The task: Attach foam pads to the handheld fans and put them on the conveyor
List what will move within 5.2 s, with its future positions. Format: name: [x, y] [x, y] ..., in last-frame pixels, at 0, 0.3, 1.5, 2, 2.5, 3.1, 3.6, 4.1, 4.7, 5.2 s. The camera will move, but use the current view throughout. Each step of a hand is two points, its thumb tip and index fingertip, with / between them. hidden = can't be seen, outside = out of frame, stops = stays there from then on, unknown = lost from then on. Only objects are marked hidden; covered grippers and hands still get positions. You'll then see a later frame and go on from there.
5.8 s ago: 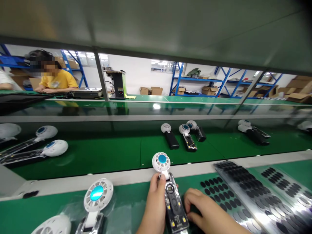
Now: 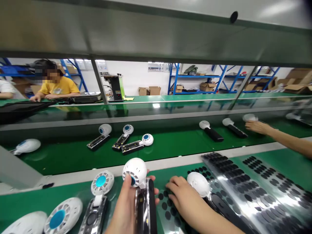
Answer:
white and black handheld fan: [141, 197] [150, 189] [158, 179] [156, 177] [156, 178] [158, 179] [197, 124] [223, 128] stops
white and black handheld fan: [137, 144] [137, 144] [137, 144] [137, 144] [137, 144] [137, 144] [137, 144] [190, 135] [128, 210] [148, 192]
left hand: [130, 170]/[147, 170] [142, 162]/[158, 176] [156, 168]/[153, 165] [151, 168]/[152, 165] [151, 169]/[153, 166] [151, 170]/[154, 167] unknown
right hand: [174, 196]/[164, 191] [173, 195]/[166, 196] [164, 187]/[162, 188] [163, 187]/[159, 191] [156, 188]/[156, 169] [158, 189]/[157, 173] [195, 123]/[197, 121] [186, 132]/[184, 120] [159, 197]/[152, 194] [164, 195]/[163, 197]

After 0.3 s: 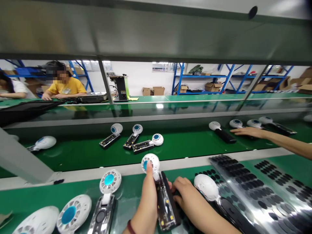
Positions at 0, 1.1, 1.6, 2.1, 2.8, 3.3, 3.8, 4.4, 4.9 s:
white and black handheld fan: [160, 190] [166, 180] [164, 179] [165, 179] [166, 181] [205, 125] [236, 130] stops
white and black handheld fan: [148, 144] [148, 144] [148, 144] [148, 144] [148, 144] [148, 144] [201, 137] [137, 210] [158, 193]
left hand: [150, 162]/[166, 177] [163, 169]/[159, 166] [158, 169]/[158, 166] [159, 170]/[159, 167] [159, 171]/[161, 168] unknown
right hand: [181, 198]/[174, 198] [171, 189]/[171, 190] [170, 189]/[167, 192] [164, 189]/[163, 170] [166, 190]/[164, 174] [203, 124]/[204, 122] [194, 133]/[191, 121] [166, 199]/[159, 195] [171, 197]/[170, 199]

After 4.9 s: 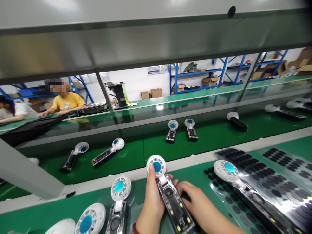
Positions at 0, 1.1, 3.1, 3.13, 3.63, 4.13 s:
white and black handheld fan: [168, 194] [167, 185] [185, 125] stops
white and black handheld fan: [191, 129] [191, 129] [170, 182] [171, 182] [176, 184] [177, 185]
left hand: [155, 163]/[163, 167] [160, 165]/[160, 165] [161, 166]/[172, 173] [162, 166]/[172, 173] [168, 167]/[185, 178] [169, 170]/[186, 178]
right hand: [183, 197]/[182, 199] [176, 194]/[174, 197] [206, 205]/[196, 192] [209, 203]/[199, 192] [212, 211]/[203, 208] [205, 207]/[207, 214]

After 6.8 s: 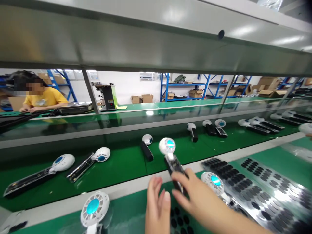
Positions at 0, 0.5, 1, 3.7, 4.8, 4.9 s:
white and black handheld fan: [174, 166] [156, 200] [162, 202] [180, 141] stops
white and black handheld fan: [147, 146] [147, 146] [147, 146] [143, 201] [158, 203] [158, 203]
left hand: [162, 192]/[158, 180] [150, 182]/[154, 178] [155, 185]/[160, 184] [135, 181]/[156, 191] [156, 184]/[164, 191] [154, 184]/[162, 187]
right hand: [176, 190]/[171, 181] [184, 212]/[176, 212] [175, 205]/[175, 209] [176, 226]/[171, 208] [175, 207]/[177, 212] [171, 207]/[172, 212]

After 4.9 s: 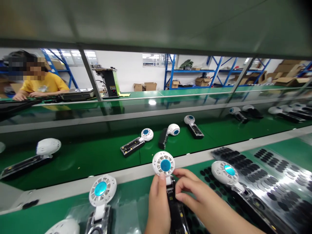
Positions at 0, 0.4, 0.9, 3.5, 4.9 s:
white and black handheld fan: [170, 192] [170, 191] [170, 190] [207, 127] [207, 127]
white and black handheld fan: [167, 135] [167, 135] [167, 135] [160, 193] [167, 196]
left hand: [163, 171]/[170, 174] [160, 172]/[169, 173] [160, 171]/[169, 174] [145, 164]/[166, 179] [157, 171]/[162, 175]
right hand: [181, 194]/[182, 199] [174, 194]/[176, 199] [174, 195]/[175, 201] unknown

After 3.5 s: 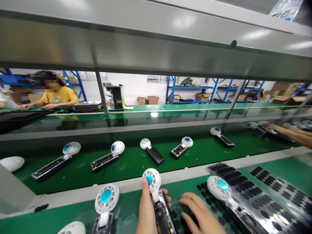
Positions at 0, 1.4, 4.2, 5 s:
white and black handheld fan: [158, 203] [165, 203] [183, 147] [183, 147]
white and black handheld fan: [182, 148] [182, 148] [158, 200] [163, 203]
left hand: [146, 176]/[165, 191] [157, 183]/[162, 188] [148, 177]/[167, 188] [157, 180]/[167, 186]

